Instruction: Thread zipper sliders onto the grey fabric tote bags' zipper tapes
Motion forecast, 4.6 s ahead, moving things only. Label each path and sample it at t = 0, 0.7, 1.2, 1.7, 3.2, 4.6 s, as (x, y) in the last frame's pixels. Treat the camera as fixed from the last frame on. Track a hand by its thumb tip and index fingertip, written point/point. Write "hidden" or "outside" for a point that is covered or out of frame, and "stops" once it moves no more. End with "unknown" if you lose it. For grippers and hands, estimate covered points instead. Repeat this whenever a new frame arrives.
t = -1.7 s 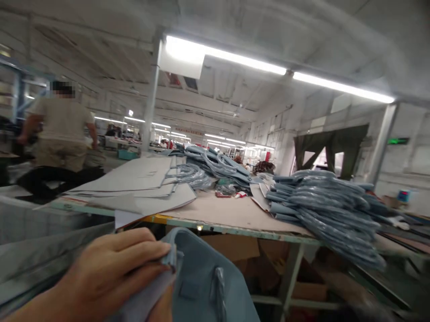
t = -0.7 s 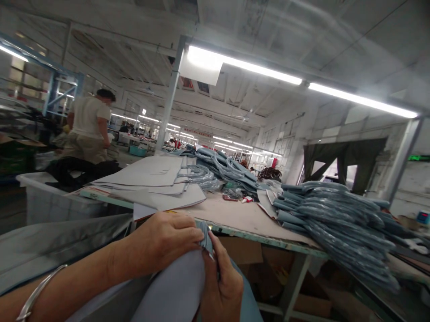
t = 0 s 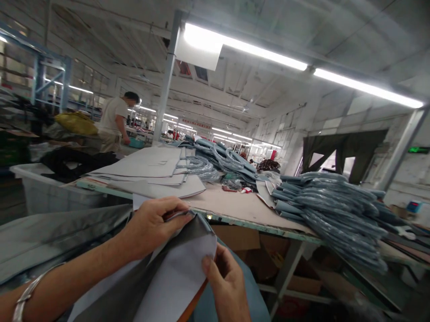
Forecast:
grey-blue fabric tote bag: (178, 277) (169, 271) (162, 262) (155, 254) (195, 236) (194, 236)
left hand: (192, 218)/(189, 220) (167, 186)/(163, 187) unknown

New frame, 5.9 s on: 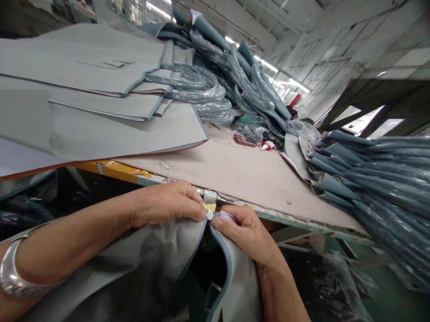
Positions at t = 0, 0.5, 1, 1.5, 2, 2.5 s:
grey-blue fabric tote bag: (161, 273) (164, 270) (172, 267) (172, 265) (182, 261) (178, 253)
left hand: (207, 218)/(194, 226) (208, 215)/(196, 223) (213, 209)/(195, 216) (211, 210)/(195, 219) (213, 186)/(200, 194) (255, 127)/(247, 129)
right hand: (211, 220)/(229, 233) (212, 217)/(228, 231) (214, 208)/(225, 225) (215, 209)/(227, 227) (227, 193)/(234, 211) (262, 132)/(275, 154)

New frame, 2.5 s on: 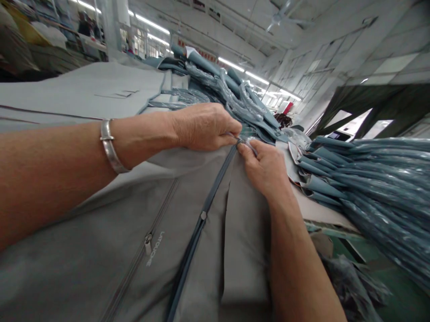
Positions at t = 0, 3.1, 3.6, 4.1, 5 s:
grey-blue fabric tote bag: (178, 241) outside hidden outside outside
metal zipper slider: (204, 216) outside outside outside outside
right hand: (242, 143)/(252, 160) outside unknown

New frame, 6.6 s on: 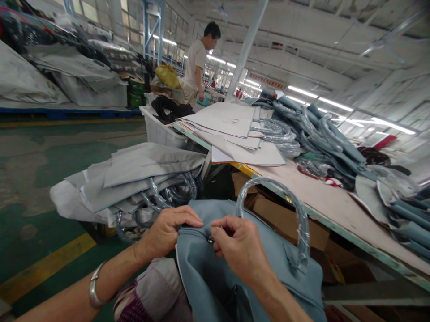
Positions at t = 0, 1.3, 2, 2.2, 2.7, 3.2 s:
grey-blue fabric tote bag: (245, 268) (248, 253) (241, 248) (242, 250) (245, 256) (240, 257)
metal zipper slider: (210, 240) (189, 214) (201, 212) (203, 213) hidden hidden
left hand: (200, 231)/(203, 230) (199, 220)/(200, 221) (203, 216)/(208, 217) (206, 216)/(207, 218) (203, 211)/(206, 219) (194, 211)/(203, 213)
right hand: (213, 227)/(207, 231) (189, 203)/(186, 206) (204, 206)/(209, 212) (205, 210)/(206, 209) (206, 215)/(198, 210) (233, 206)/(231, 203)

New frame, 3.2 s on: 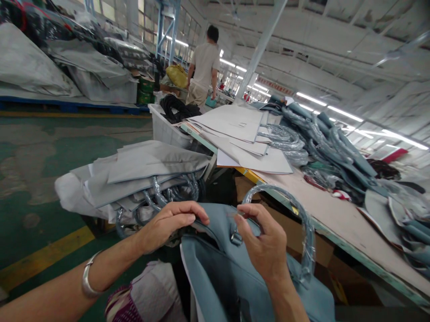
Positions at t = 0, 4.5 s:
grey-blue fabric tote bag: (245, 273) outside

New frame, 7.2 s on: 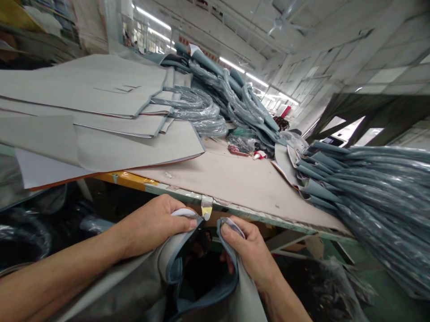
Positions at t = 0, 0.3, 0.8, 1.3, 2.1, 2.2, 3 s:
grey-blue fabric tote bag: (181, 282) (181, 276) (181, 270) (181, 270) (181, 270) (181, 269) (188, 265)
left hand: (202, 227)/(196, 236) (201, 225)/(197, 233) (202, 223)/(200, 229) (203, 223)/(200, 231) (203, 222)/(203, 228) (204, 221)/(204, 228) (208, 217)/(208, 224)
right hand: (219, 224)/(220, 238) (214, 226)/(223, 239) (212, 222)/(222, 237) (211, 224)/(222, 240) (211, 221)/(222, 237) (211, 219)/(222, 235) (211, 216)/(219, 232)

